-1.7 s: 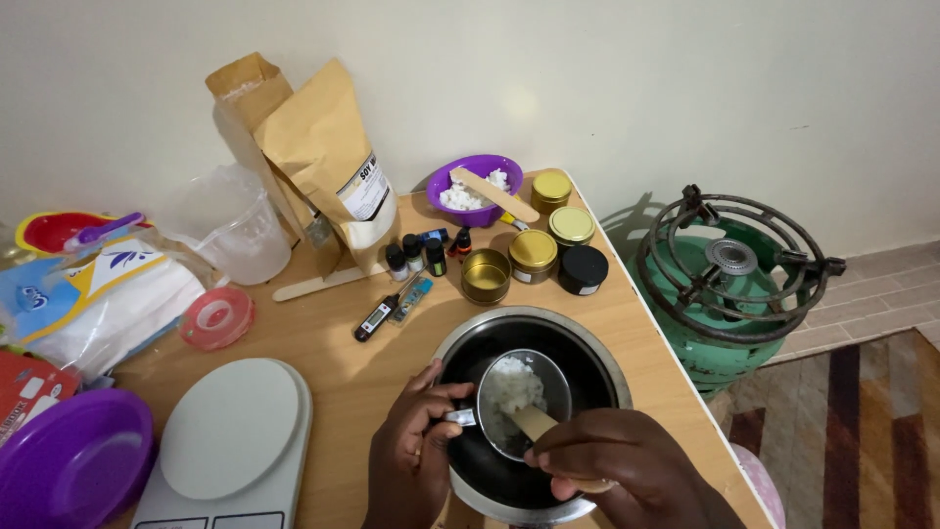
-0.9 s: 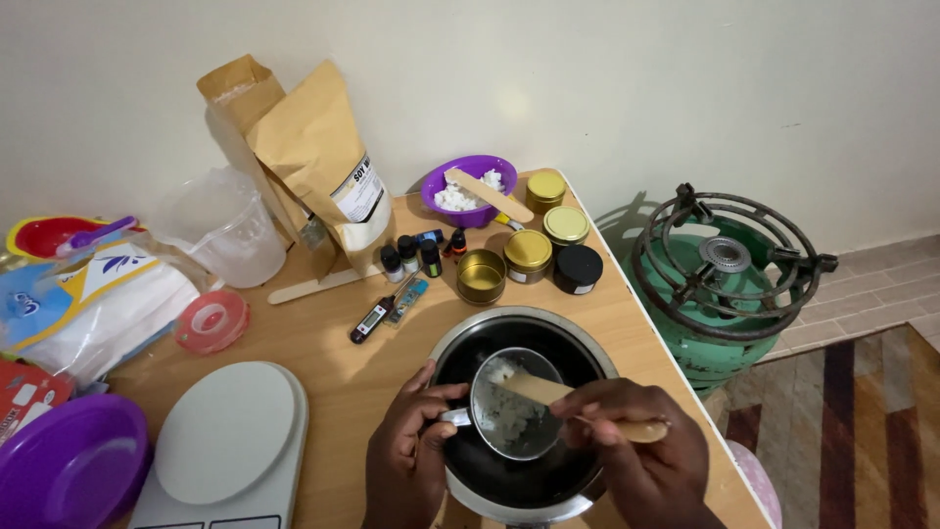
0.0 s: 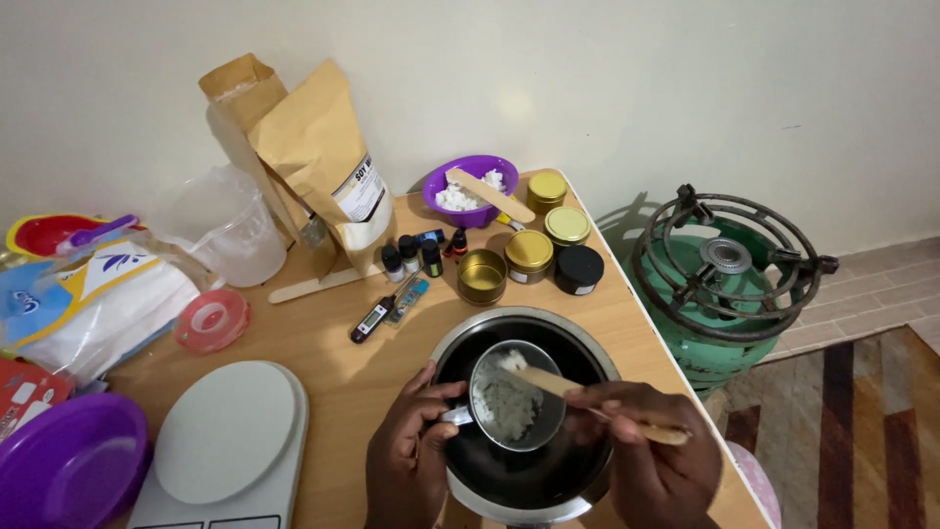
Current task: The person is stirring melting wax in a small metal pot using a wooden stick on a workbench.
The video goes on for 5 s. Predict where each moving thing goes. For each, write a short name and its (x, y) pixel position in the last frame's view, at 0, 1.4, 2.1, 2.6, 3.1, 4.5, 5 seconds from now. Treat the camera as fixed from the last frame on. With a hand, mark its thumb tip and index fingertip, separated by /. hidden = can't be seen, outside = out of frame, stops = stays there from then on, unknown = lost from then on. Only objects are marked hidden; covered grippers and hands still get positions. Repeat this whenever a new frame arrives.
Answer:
flat wooden stirring stick: (595, 401) (587, 437) (599, 434) (581, 445) (570, 434) (593, 426) (597, 421)
left hand: (448, 416)/(455, 423) (448, 417)/(461, 417) (445, 418)/(463, 415) (440, 419)/(452, 427) (441, 419)/(454, 428) (441, 415)/(459, 415) (471, 406)/(471, 394)
right hand: (622, 417)/(613, 411) (625, 431)/(602, 427) (621, 459)/(607, 433) (581, 441)/(572, 452) (588, 444)/(594, 442) (631, 427)/(623, 420) (622, 421)/(619, 412)

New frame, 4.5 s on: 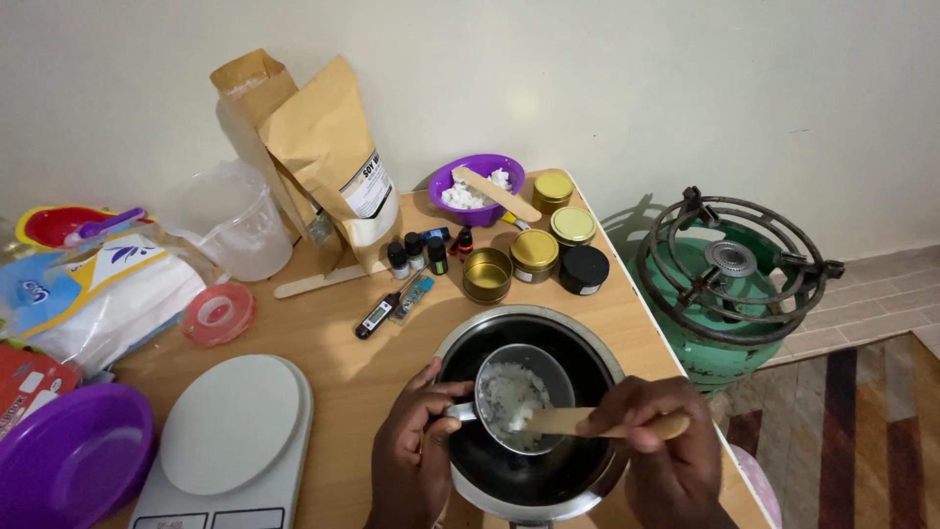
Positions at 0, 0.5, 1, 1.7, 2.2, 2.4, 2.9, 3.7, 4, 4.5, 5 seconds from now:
flat wooden stirring stick: (602, 423) (606, 419) (602, 418) (593, 409) (556, 440) (561, 417) (594, 443) (564, 454) (599, 437) (563, 432) (598, 457)
left hand: (448, 410)/(466, 411) (478, 402)/(478, 391) (496, 392)/(452, 407) (492, 369)/(491, 358) (480, 368)/(475, 393) (479, 375)/(469, 405) (477, 380)/(471, 404) (474, 372)/(457, 414) (476, 375)/(462, 411) (480, 380)/(487, 372) (477, 378)/(460, 417)
right hand: (641, 425)/(632, 418) (631, 419)/(628, 411) (631, 415)/(628, 406) (641, 387)/(625, 376) (568, 444)/(547, 445) (576, 423)/(561, 411) (609, 437)/(595, 435) (577, 481)/(551, 470) (603, 451)/(590, 424) (570, 431)/(552, 429) (612, 477)/(592, 444)

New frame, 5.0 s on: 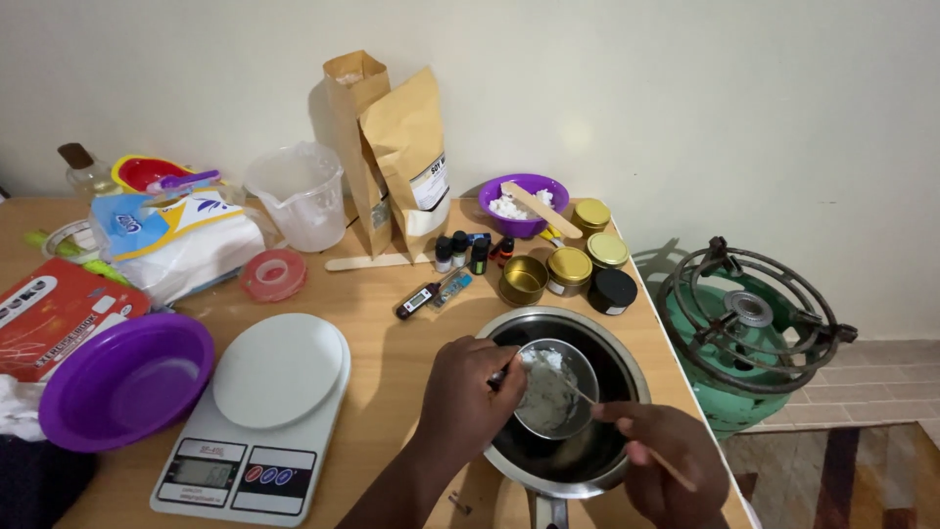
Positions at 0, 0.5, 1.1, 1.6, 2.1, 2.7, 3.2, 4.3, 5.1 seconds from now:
flat wooden stirring stick: (626, 432) (593, 405) (609, 423) (591, 434) (607, 422) (583, 430) (645, 416) (596, 419) (605, 435)
left hand: (520, 355)/(499, 387) (521, 357)/(520, 374) (521, 359)/(526, 352) (517, 355)/(508, 381) (516, 362)/(504, 388) (517, 357)/(499, 385) (516, 359)/(488, 388) stops
right hand: (637, 451)/(622, 421) (595, 409)/(565, 390) (637, 417)/(616, 412) (591, 435)/(564, 419) (631, 411)/(611, 405) (593, 457)/(566, 447) (663, 431)/(642, 407) (613, 427)/(586, 412) (609, 446)/(586, 429)

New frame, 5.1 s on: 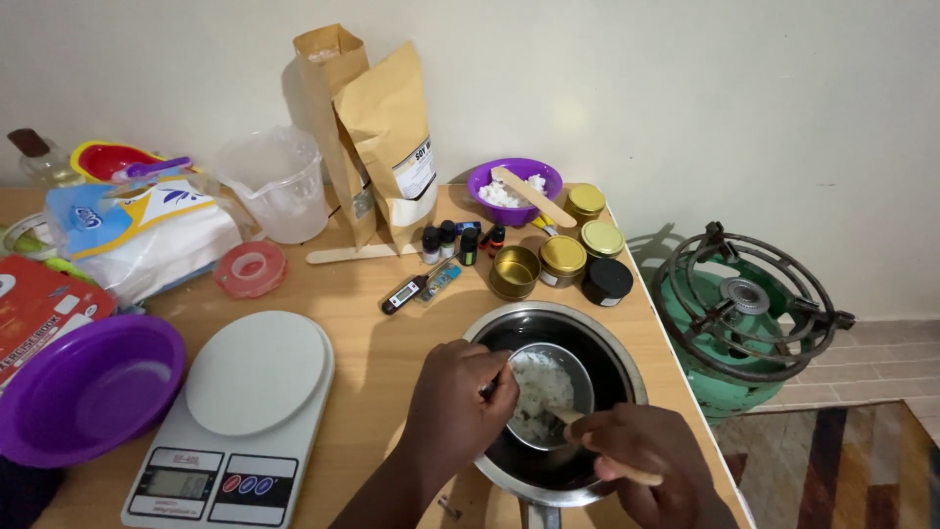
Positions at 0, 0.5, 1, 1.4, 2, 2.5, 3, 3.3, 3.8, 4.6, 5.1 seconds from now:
flat wooden stirring stick: (602, 445) (653, 445) (591, 414) (659, 421) (635, 401) (588, 421) (626, 430) (593, 438) (639, 441) (599, 414) (620, 457)
left hand: (507, 363)/(483, 396) (507, 366)/(485, 396) (509, 367)/(489, 398) (506, 367)/(507, 383) (510, 365)/(503, 387) (508, 364)/(483, 397) (507, 364)/(482, 398) (508, 363)/(480, 397) (505, 362)/(486, 395) (509, 364)/(489, 394) (509, 363)/(507, 383)
right hand: (607, 457)/(582, 438) (664, 465)/(653, 424) (609, 421)/(575, 405) (693, 432)/(653, 411) (687, 391)/(654, 388) (609, 426)/(572, 410) (660, 429)/(597, 424) (602, 463)/(582, 438) (656, 466)/(637, 427) (613, 416)/(587, 412) (636, 465)/(616, 427)

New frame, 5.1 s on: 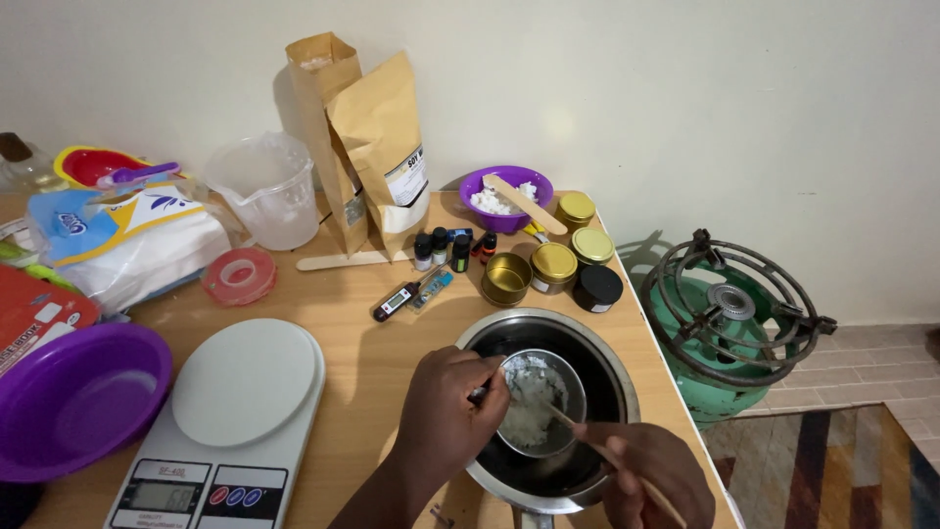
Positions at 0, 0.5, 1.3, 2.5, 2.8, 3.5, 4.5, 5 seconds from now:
flat wooden stirring stick: (614, 463) (592, 414) (647, 433) (596, 432) (623, 430) (592, 442) (596, 427) (595, 435)
left hand: (503, 370)/(501, 389) (502, 368)/(493, 394) (504, 366)/(497, 392) (503, 367)/(489, 397) stops
right hand: (630, 470)/(610, 433) (600, 431)/(582, 401) (698, 433)/(666, 418) (596, 437)/(579, 419) (658, 436)/(632, 421) (592, 456)/(574, 436) (612, 432)/(578, 417) (619, 436)/(588, 429)

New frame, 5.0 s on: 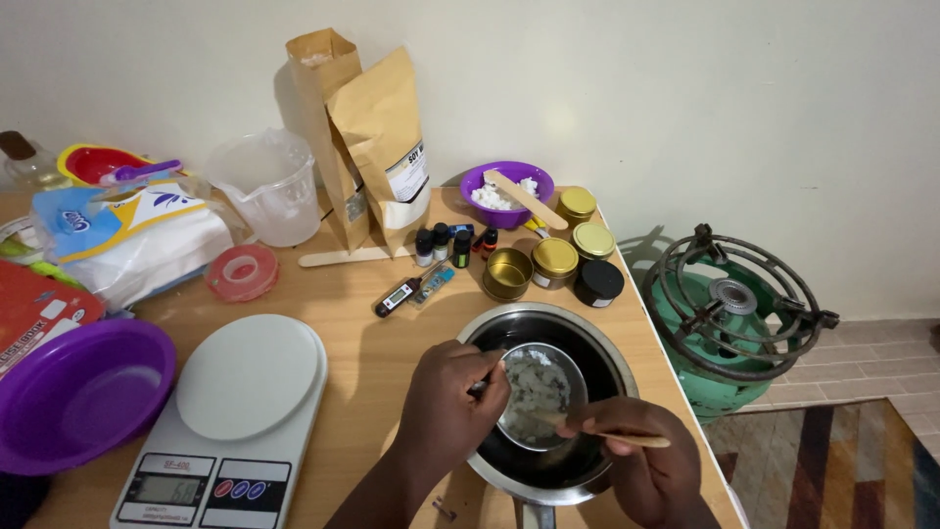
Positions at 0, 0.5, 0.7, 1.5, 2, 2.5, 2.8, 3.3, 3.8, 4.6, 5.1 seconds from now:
flat wooden stirring stick: (595, 429) (619, 445) (625, 452) (597, 435) (598, 440) (611, 452) (573, 427) (570, 450) (585, 415) (582, 441) (617, 393)
left hand: (503, 362)/(485, 394) (503, 364)/(504, 377) (504, 363)/(481, 398) (501, 365)/(501, 381) (502, 365)/(498, 386) (504, 363)/(496, 388) (503, 365)/(504, 379) (499, 363)/(482, 395) stops
right hand: (619, 430)/(588, 424) (633, 460)/(625, 424) (641, 460)/(666, 433) (572, 441)/(599, 428) (613, 448)/(598, 432) (606, 467)/(631, 473) (570, 471)/(577, 458) (526, 459)/(572, 451) (581, 439)/(573, 417) (591, 446)/(563, 432) (653, 401)/(637, 373)

